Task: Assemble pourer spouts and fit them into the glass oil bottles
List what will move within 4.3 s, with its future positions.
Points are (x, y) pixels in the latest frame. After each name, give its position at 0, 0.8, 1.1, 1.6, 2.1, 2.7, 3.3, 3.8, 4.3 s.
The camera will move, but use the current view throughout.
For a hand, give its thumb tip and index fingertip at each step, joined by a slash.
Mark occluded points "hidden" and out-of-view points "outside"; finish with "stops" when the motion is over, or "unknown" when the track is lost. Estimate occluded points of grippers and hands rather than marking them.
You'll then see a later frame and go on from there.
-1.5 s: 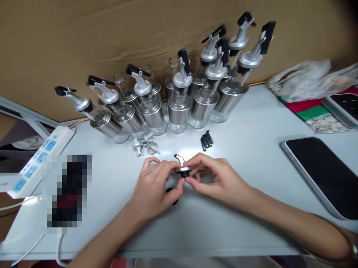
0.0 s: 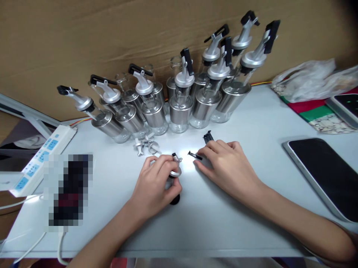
silver pourer spout with black stopper: (175, 170) (177, 173) (178, 174) (180, 179) (181, 179) (180, 183) (183, 186) stops
black spout lever: (195, 156) (191, 157) (189, 161) (189, 168) (188, 167) (189, 172) (193, 179) (191, 177) (190, 176)
left hand: (172, 174)/(177, 175) (170, 179)/(182, 157) (171, 180)/(184, 152) (174, 184)/(191, 157) (176, 184)/(189, 161) (174, 188)/(187, 163) (173, 194)/(191, 169) (175, 193)/(191, 167) (176, 191)/(188, 167)
right hand: (198, 158)/(201, 158) (200, 163)/(205, 172) (198, 170)/(202, 181) (194, 178)/(200, 189) (194, 178)/(200, 187) (188, 176)/(186, 182) (192, 187)/(197, 182) (188, 181)/(194, 183) (189, 182)/(189, 186)

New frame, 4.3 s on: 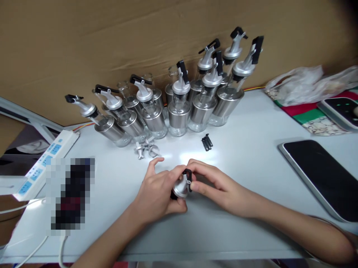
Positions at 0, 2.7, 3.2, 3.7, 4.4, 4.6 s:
silver pourer spout with black stopper: (181, 188) outside hidden (213, 98) (195, 100) (189, 106)
black spout lever: (189, 178) outside hidden (226, 72) (202, 73) (196, 74)
glass oil bottle with steel sleeve: (169, 92) (169, 58) hidden (181, 167) (183, 163) (182, 163)
right hand: (188, 183)/(188, 187) (164, 9)/outside unknown

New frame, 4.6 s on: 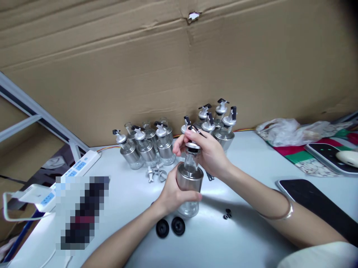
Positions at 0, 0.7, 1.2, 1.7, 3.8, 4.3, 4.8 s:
silver pourer spout with black stopper: (193, 144) (196, 146) (190, 139) (189, 141) (181, 118) stops
black spout lever: (196, 130) (202, 132) (192, 126) (188, 132) (182, 111) stops
glass oil bottle with steel sleeve: (189, 186) (186, 190) (186, 170) (187, 163) (179, 137) stops
left hand: (206, 195)/(192, 174) (203, 198)/(192, 179) (199, 177)/(187, 156) (191, 171)/(183, 148) unknown
right hand: (184, 129)/(187, 146) (187, 134)/(191, 149) (182, 154)/(184, 145) (186, 152)/(186, 141) (216, 161)/(221, 188) unknown

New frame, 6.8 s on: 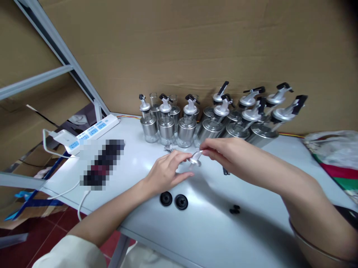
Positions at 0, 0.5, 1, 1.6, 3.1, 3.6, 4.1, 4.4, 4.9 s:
silver pourer spout body: (195, 159) (198, 163) (198, 173) (196, 170) (206, 181) (208, 184) (212, 186) (214, 183) (220, 182)
small black spout tip cap: hidden hidden hidden hidden (215, 173) (220, 177) (223, 179) (225, 175) (230, 173)
left hand: (194, 173)/(192, 157) (193, 175)/(195, 162) (189, 180)/(194, 174) (188, 178)/(192, 171) (195, 186)/(202, 181) (196, 188)/(204, 182) (201, 193)/(206, 185) (182, 162)/(189, 160) (188, 210)/(183, 196)

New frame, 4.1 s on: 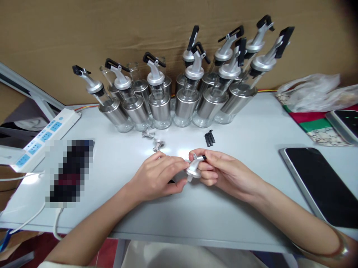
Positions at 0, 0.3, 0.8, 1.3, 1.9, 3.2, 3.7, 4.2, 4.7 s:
silver pourer spout body: (194, 169) (196, 165) (202, 162) (195, 152) (191, 151) (193, 157) (191, 158) stops
small black spout tip cap: (204, 158) (207, 152) (211, 149) (211, 146) hidden hidden hidden hidden hidden
black round rubber stopper: (169, 187) (169, 187) (169, 186) (177, 156) (178, 154) (185, 163) stops
left hand: (185, 177)/(189, 167) (160, 148)/(167, 144) (175, 196)/(169, 183) (173, 158)/(173, 153) (175, 156)/(169, 154) (179, 169)/(189, 144) (179, 167)/(192, 150) (179, 164)/(186, 154) (181, 166)/(187, 155)
right hand: (203, 151)/(191, 160) (204, 147)/(194, 155) (210, 141)/(197, 154) (207, 141)/(199, 145) (206, 144)/(198, 147) (199, 148)/(191, 150) (199, 151)/(192, 151) (197, 153)/(190, 155) (191, 156)/(186, 157)

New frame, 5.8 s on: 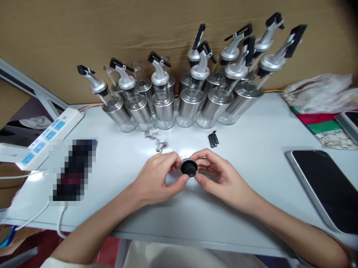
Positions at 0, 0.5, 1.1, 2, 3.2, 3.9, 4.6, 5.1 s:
silver pourer spout body: (187, 161) (187, 167) (187, 172) (189, 174) (178, 163) (177, 166) (181, 173) (181, 174)
small black spout tip cap: hidden hidden hidden hidden (171, 152) (180, 151) (188, 161) (189, 162)
black round rubber stopper: (189, 168) (188, 175) (188, 179) (190, 182) hidden (172, 171) (172, 177) (173, 179)
black spout lever: hidden hidden hidden hidden (209, 140) (205, 151) (195, 165) (195, 167)
left hand: (185, 174)/(180, 172) (182, 182)/(179, 181) (179, 187)/(180, 183) (185, 186)/(179, 187) (178, 168)/(185, 164) (174, 174)/(179, 169) (176, 185)/(189, 153) (175, 185)/(197, 159)
right hand: (192, 177)/(192, 166) (194, 181)/(195, 174) (196, 188)/(189, 175) (198, 190)/(193, 182) (209, 149)/(207, 149) (206, 155)/(208, 158) (196, 168)/(200, 177) (194, 169)/(199, 180)

